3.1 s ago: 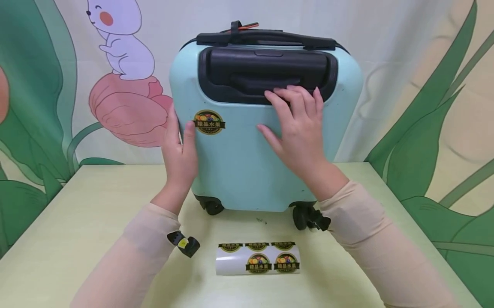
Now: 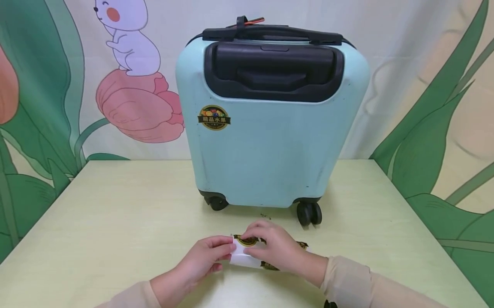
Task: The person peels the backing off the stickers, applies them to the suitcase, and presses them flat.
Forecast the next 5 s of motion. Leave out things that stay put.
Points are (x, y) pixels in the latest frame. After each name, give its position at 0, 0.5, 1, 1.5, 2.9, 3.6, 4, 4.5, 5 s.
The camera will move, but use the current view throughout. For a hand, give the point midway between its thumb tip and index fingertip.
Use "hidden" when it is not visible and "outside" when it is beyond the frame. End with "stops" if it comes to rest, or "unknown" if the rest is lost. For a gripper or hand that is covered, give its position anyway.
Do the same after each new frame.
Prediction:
round black and gold fruit sticker: (246, 240) (246, 242) (246, 241) (246, 241) (245, 233) (251, 223) (255, 223) stops
left hand: (237, 235) (241, 239) (241, 237) (242, 239) (240, 242) (239, 240) (237, 241) (230, 230) (249, 220)
right hand: (243, 237) (243, 239) (243, 239) (244, 239) (248, 226) (256, 213) stops

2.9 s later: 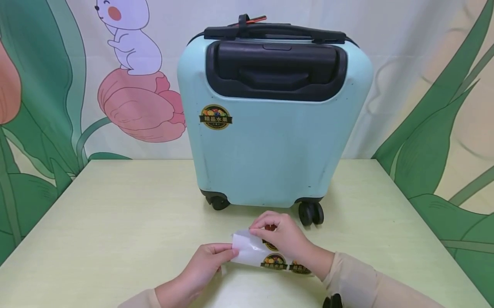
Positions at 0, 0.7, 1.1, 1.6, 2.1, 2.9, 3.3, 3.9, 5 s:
round black and gold fruit sticker: (246, 233) (253, 223) (257, 223) (258, 224) (258, 225) (256, 216) (255, 210) (261, 202) (271, 175)
left hand: (242, 242) (241, 240) (238, 241) (231, 230) (251, 220) (249, 215) (245, 209) (250, 207) (248, 156)
right hand: (250, 226) (257, 213) (260, 211) (261, 213) (259, 215) (256, 220) (265, 204) (271, 199) (283, 176)

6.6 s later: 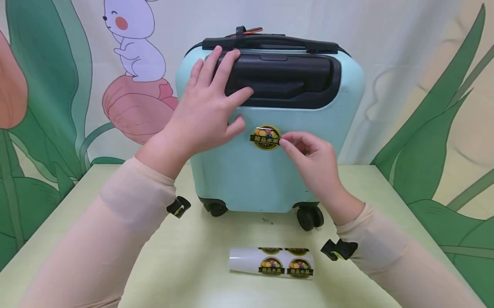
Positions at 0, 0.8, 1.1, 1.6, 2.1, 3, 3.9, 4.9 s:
left hand: (248, 109) (250, 118) (252, 117) (253, 113) stops
right hand: (279, 142) (275, 135) (275, 135) (275, 134) (278, 132) (249, 164) (272, 153) (266, 151)

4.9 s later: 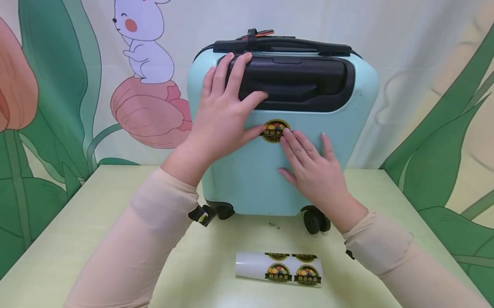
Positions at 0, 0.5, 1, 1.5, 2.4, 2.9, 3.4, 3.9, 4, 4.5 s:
right hand: (276, 153) (255, 159) (271, 152) (258, 159) (264, 156) (268, 147) (261, 154) (271, 144) (266, 147) (267, 143)

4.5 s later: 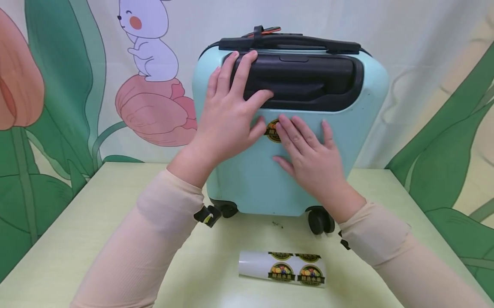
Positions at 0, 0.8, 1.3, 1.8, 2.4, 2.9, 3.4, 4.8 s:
white glossy sticker backing sheet: (282, 268) (282, 268) (282, 268) (282, 268) (281, 269) (279, 246) (272, 241) (264, 249)
round black and gold fruit sticker: (281, 272) (281, 272) (281, 272) (281, 272) (281, 273) (279, 248) (274, 240) (273, 238)
left hand: (263, 107) (262, 108) (270, 128) (263, 219) (262, 261) (267, 257) (267, 241) (272, 235)
right hand: (272, 143) (285, 151) (285, 198) (293, 242) (284, 260) (283, 241) (278, 233) (273, 235)

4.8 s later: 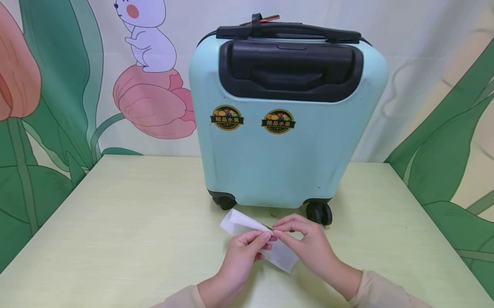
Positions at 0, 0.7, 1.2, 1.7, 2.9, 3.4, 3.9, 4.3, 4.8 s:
white glossy sticker backing sheet: (262, 240) (272, 229) (271, 262) stops
round black and gold fruit sticker: (271, 229) (280, 221) (283, 221) (278, 224) (274, 209) (280, 202) (292, 187) (308, 170) (318, 155)
left hand: (270, 227) (267, 233) (268, 245) (269, 223) (264, 209) (269, 204) (277, 190) (276, 181) (275, 168)
right hand: (271, 227) (282, 212) (285, 208) (281, 213) (283, 206) (289, 200) (301, 187) (316, 173) (326, 159)

